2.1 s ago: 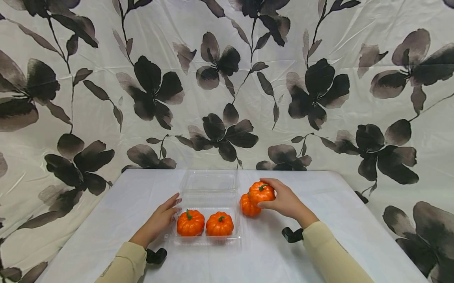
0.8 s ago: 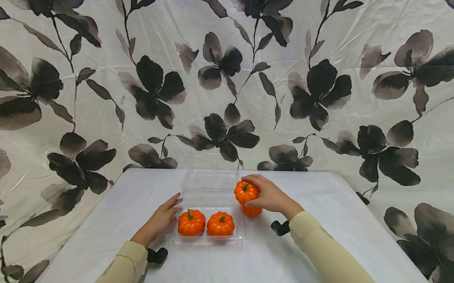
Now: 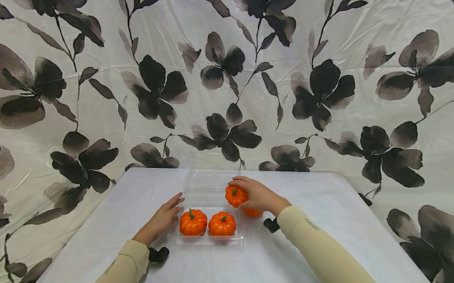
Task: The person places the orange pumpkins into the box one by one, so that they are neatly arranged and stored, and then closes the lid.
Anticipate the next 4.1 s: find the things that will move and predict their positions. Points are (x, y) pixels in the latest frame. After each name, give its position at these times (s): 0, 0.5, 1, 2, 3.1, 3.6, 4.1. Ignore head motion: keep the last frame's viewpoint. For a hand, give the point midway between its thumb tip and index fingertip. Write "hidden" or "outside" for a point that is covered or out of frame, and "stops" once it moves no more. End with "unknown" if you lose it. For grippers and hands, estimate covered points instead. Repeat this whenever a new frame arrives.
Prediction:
small orange pumpkin: (237, 195) (232, 197) (229, 200) (226, 204) stops
right hand: (228, 194) (223, 197) (220, 200) (217, 203) (217, 204) (216, 206) (220, 202)

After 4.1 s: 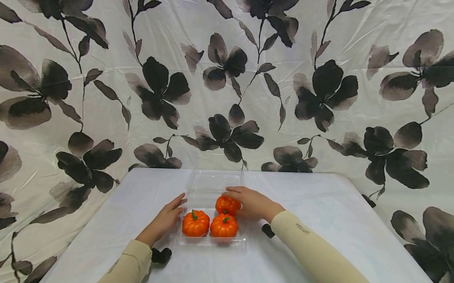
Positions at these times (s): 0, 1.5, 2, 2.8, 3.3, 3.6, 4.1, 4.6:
right hand: (222, 202) (247, 194) (249, 196) (248, 200) (248, 202) (248, 201) (250, 199) (251, 196)

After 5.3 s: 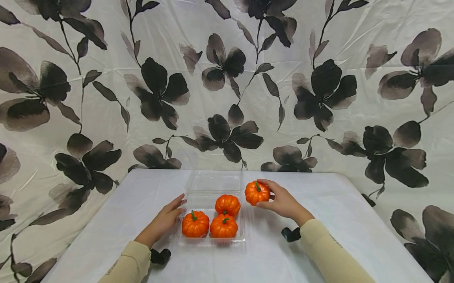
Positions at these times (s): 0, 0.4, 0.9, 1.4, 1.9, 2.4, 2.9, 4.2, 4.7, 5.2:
small orange pumpkin: (258, 193) (255, 191) (250, 191) (243, 189) (237, 188) (231, 188) (224, 187) (207, 188) (204, 191) (203, 195)
right hand: (249, 191) (246, 189) (242, 190) (235, 190) (230, 184) (225, 182) (218, 182) (198, 186) (196, 189) (195, 194)

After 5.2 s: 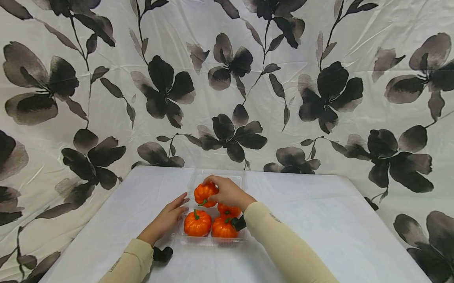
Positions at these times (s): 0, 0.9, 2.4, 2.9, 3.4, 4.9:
small orange pumpkin: (206, 194) (204, 200) (206, 204) stops
left hand: (181, 198) (181, 198) (182, 198) (183, 199) (182, 196) (183, 185)
right hand: (199, 192) (195, 198) (200, 198) (203, 196) (212, 190) (240, 182)

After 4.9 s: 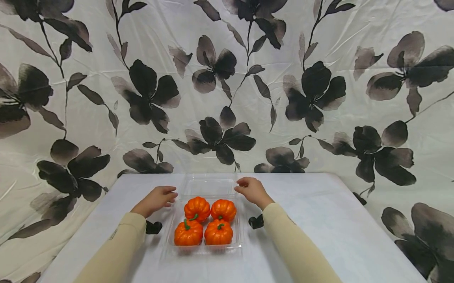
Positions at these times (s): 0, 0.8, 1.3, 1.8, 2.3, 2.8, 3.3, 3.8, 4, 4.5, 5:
clear plastic box with hinged lid: (207, 216) (207, 217) (207, 216) (207, 216) (207, 213) (207, 211) (207, 211) (209, 207) (210, 205) stops
left hand: (172, 191) (173, 193) (174, 193) (174, 192) (173, 186) (171, 181) (169, 174) (170, 172) (170, 172) (172, 174) (173, 177)
right hand: (229, 184) (232, 189) (231, 189) (231, 187) (232, 183) (231, 180) (231, 173) (233, 168) (234, 167) (235, 170) (236, 175)

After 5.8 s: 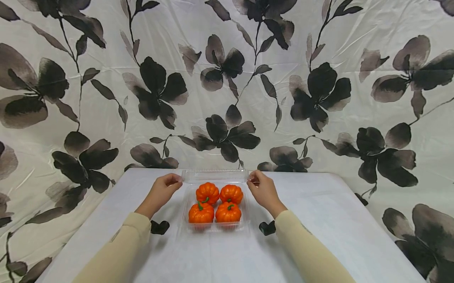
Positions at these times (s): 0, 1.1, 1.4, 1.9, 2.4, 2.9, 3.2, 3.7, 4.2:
left hand: (177, 181) (176, 194) (177, 199) (178, 203) (177, 207) stops
right hand: (242, 179) (244, 194) (243, 196) (245, 199) (245, 204) (243, 209) stops

